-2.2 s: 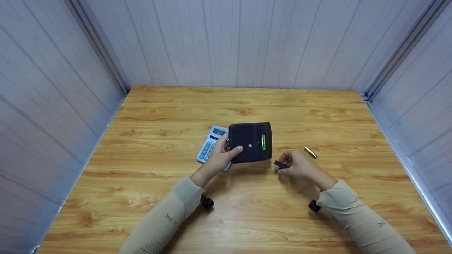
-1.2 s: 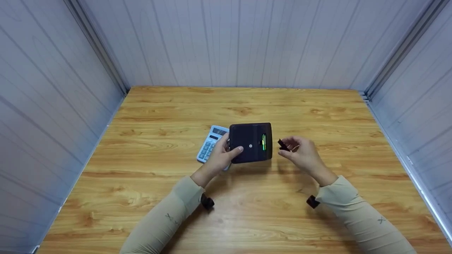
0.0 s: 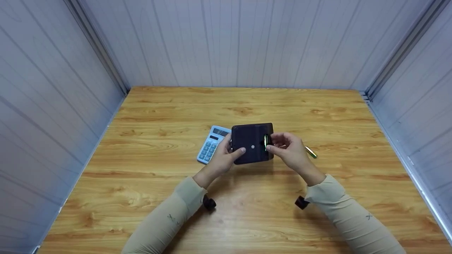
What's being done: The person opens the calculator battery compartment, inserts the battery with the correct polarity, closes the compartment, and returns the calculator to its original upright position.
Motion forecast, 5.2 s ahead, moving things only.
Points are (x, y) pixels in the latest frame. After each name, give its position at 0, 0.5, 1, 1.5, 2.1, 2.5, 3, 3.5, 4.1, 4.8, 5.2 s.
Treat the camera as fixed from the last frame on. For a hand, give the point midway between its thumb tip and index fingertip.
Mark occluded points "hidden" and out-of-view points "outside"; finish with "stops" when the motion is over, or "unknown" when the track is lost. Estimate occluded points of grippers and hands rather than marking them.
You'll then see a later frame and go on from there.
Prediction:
black calculator: (252, 143) (253, 143) (254, 145) (255, 145) (256, 146) (256, 145) (254, 137) (258, 133) (254, 134) (255, 135) (258, 134)
left hand: (241, 139) (242, 139) (243, 140) (244, 140) (244, 140) (245, 141) (244, 137) (247, 141) (249, 146) (250, 147) (250, 143)
right hand: (266, 141) (266, 140) (265, 142) (266, 144) (269, 138) (270, 138) (275, 132) (276, 130) (270, 134) (267, 136) (271, 135)

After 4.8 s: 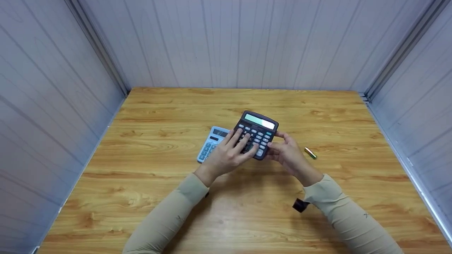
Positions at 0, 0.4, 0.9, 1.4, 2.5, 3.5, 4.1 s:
black calculator: (255, 135) (258, 135) (264, 129) (266, 125) (270, 108) (271, 125) (270, 130)
left hand: (250, 148) (250, 144) (247, 136) (247, 133) (252, 117) (257, 134) (256, 139)
right hand: (267, 137) (271, 136) (279, 129) (282, 122) (285, 112) (284, 127) (283, 133)

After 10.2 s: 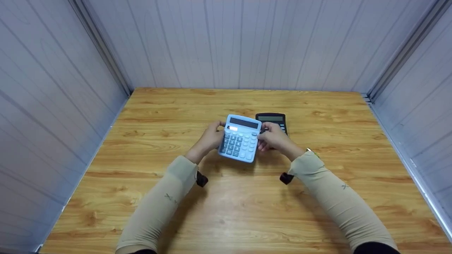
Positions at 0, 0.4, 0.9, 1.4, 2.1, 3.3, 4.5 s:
light blue calculator: (240, 138) (244, 140) (246, 146) (250, 153) (256, 157) (269, 152) (270, 151)
left hand: (224, 126) (227, 128) (232, 131) (238, 136) (245, 138) (250, 154) (255, 151)
right hand: (255, 132) (259, 135) (263, 134) (264, 139) (268, 143) (280, 141) (277, 138)

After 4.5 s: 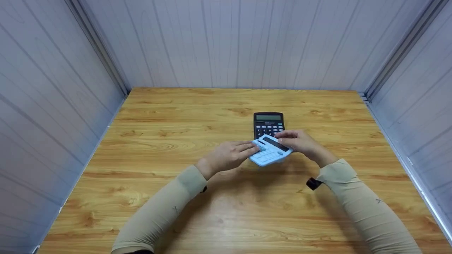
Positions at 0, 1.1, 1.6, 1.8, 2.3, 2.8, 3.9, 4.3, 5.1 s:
light blue calculator: (268, 150) (261, 140) (258, 138) (258, 138) (256, 140) stops
left hand: (253, 151) (250, 141) (248, 139) stops
right hand: (275, 137) (280, 125) (275, 130) (274, 131) (272, 131) (269, 133) (270, 133) (270, 134) (267, 137)

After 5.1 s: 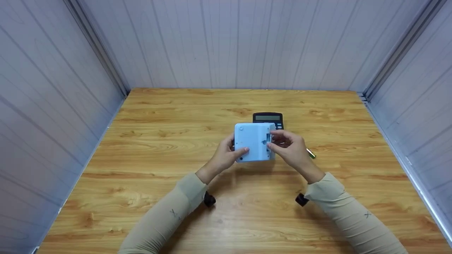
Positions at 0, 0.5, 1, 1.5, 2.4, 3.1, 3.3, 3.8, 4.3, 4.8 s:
light blue calculator: (254, 142) (252, 140) (247, 138) (243, 138) stops
light blue battery cover: (272, 140) (271, 140) (278, 138) (282, 143) (284, 159) (285, 166) (284, 166) (283, 166) (286, 168) (286, 168)
left hand: (246, 138) (244, 137) (238, 134) (234, 134) stops
right hand: (266, 137) (265, 138) (273, 136) (277, 143) (279, 158) (280, 168) (281, 169) (280, 166) (291, 150) (302, 143)

